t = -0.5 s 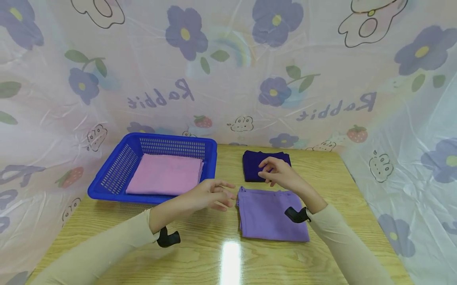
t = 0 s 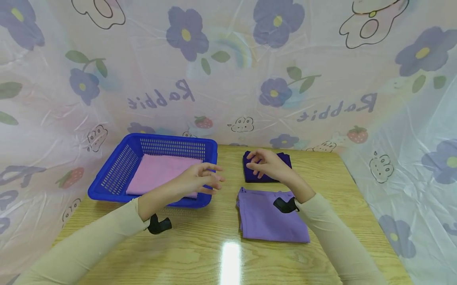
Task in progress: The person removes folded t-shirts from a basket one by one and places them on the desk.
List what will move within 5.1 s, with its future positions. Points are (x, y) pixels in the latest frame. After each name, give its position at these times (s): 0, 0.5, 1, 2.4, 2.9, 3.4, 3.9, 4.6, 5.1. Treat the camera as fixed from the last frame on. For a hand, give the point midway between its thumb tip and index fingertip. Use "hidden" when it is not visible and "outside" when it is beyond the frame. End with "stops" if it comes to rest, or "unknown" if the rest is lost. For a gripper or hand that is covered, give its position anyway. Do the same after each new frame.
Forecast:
folded pink t-shirt: (164, 174) (164, 174) (164, 174) (164, 176) (165, 175) (165, 175) (166, 172) (186, 154) (221, 147)
left hand: (222, 173) (198, 155) (178, 145) (146, 159) (143, 168) (143, 171) (147, 167) (162, 143) (194, 136)
right hand: (248, 163) (229, 150) (207, 146) (194, 161) (193, 165) (193, 167) (195, 159) (216, 141) (251, 133)

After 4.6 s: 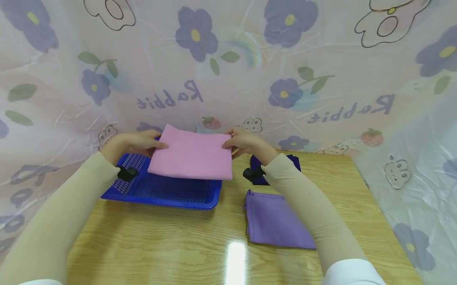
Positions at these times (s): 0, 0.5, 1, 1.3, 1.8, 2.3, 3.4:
folded pink t-shirt: (193, 155) (228, 149) (266, 149) (290, 154) (321, 162) (340, 172) (353, 198)
left hand: (170, 143) (202, 137) (238, 137) (261, 142) (291, 153) (312, 165) (328, 194)
right hand: (224, 143) (259, 135) (297, 135) (320, 139) (348, 147) (367, 156) unknown

